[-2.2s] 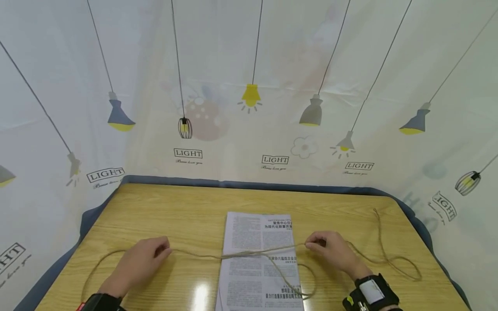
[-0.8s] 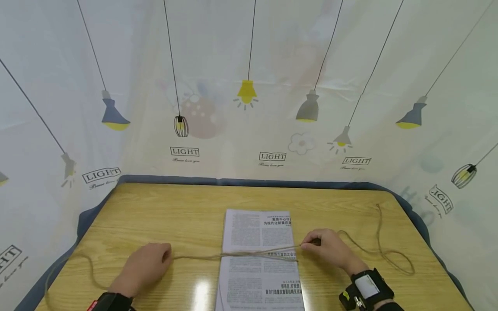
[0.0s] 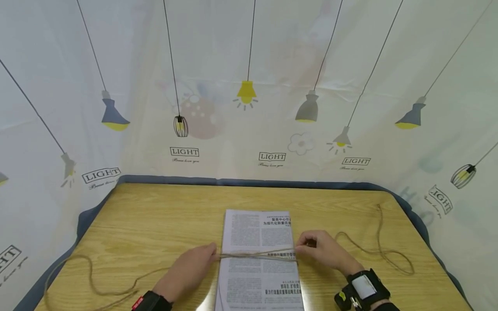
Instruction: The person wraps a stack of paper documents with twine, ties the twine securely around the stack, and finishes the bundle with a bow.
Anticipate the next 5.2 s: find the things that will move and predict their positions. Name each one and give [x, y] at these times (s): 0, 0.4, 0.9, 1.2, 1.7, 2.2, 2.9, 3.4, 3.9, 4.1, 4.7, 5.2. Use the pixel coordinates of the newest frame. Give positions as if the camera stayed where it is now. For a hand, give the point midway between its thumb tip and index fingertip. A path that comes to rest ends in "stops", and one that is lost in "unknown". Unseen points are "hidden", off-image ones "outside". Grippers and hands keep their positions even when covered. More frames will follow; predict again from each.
long brown twine: [258, 255] [258, 255] [255, 254] [252, 254] [251, 255] [251, 255] [256, 237] [258, 233] [258, 235] [257, 237] [258, 240] [260, 251]
left hand: [219, 254] [214, 253] [224, 255] [229, 268] [234, 277] [228, 277] [212, 239] [216, 221] [218, 233] [218, 243] [206, 247] [201, 245]
right hand: [294, 245] [295, 244] [288, 226] [281, 221] [278, 219] [281, 213] [305, 231] [307, 260] [306, 255] [303, 246] [304, 246] [307, 249]

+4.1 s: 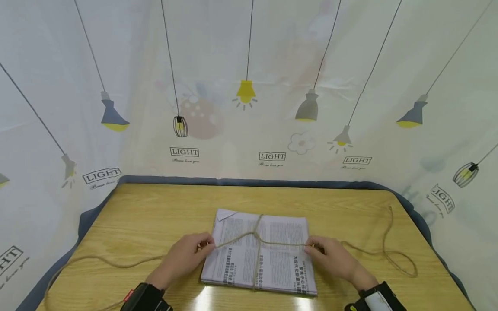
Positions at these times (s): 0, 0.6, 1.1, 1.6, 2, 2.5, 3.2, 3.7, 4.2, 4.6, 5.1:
long brown twine: [257, 237] [257, 240] [260, 251] stops
left hand: [218, 243] [206, 247] [201, 245] [203, 243] [202, 245] [201, 248] [214, 241] stops

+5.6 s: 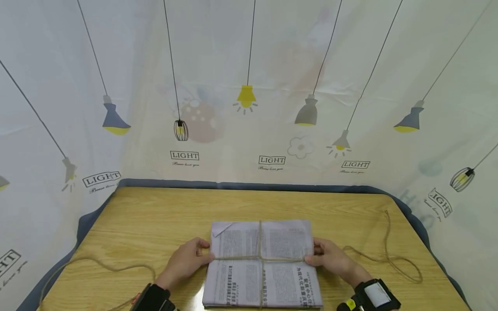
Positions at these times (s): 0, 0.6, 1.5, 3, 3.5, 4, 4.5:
stack of printed papers: [262, 262] [265, 262] [272, 227] [263, 255] stops
long brown twine: [261, 258] [263, 260] [271, 226] [262, 252] stops
left hand: [215, 246] [218, 251] [217, 224] [216, 243] [202, 246] [182, 246] [157, 245]
right hand: [299, 244] [302, 244] [313, 223] [308, 244] [320, 253] [332, 256] [329, 253]

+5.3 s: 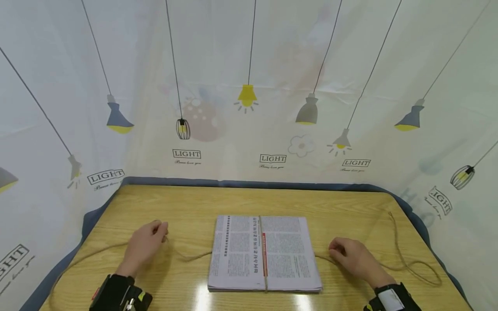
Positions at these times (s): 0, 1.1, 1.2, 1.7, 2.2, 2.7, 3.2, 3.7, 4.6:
long brown twine: [263, 250] [262, 250] [262, 250] [262, 250] [262, 250] [261, 244] [261, 242] [261, 232] [262, 232]
left hand: [173, 226] [152, 196] [154, 192] [204, 190] [233, 199] [229, 200] [221, 202] [235, 227] [222, 239]
right hand: [326, 247] [326, 246] [325, 245] [304, 230] [252, 215] [251, 217] [306, 201] [348, 200] [374, 199]

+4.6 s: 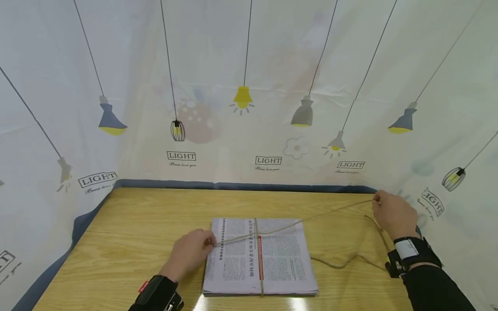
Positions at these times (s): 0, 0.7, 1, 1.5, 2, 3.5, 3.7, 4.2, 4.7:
left hand: [217, 242] [218, 245] [217, 244] [216, 240] [215, 238] [217, 234] [219, 231] [246, 219] [258, 226]
right hand: [368, 201] [362, 201] [357, 224] [367, 228] [386, 238] [369, 216] [351, 212] [295, 220] [269, 231]

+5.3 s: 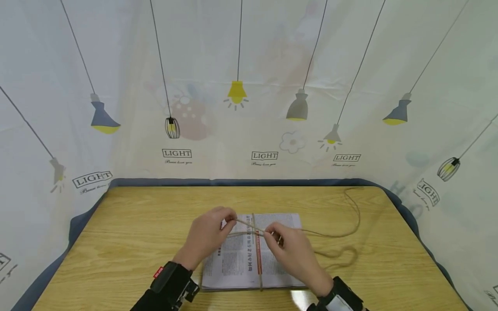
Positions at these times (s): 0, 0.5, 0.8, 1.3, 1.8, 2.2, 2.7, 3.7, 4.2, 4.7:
left hand: [238, 218] [237, 216] [229, 212] [222, 211] [218, 213] [219, 216] [223, 219] [226, 221] stops
right hand: [264, 231] [251, 229] [264, 228] [268, 227] [256, 233] [257, 235] [255, 233] [255, 229] stops

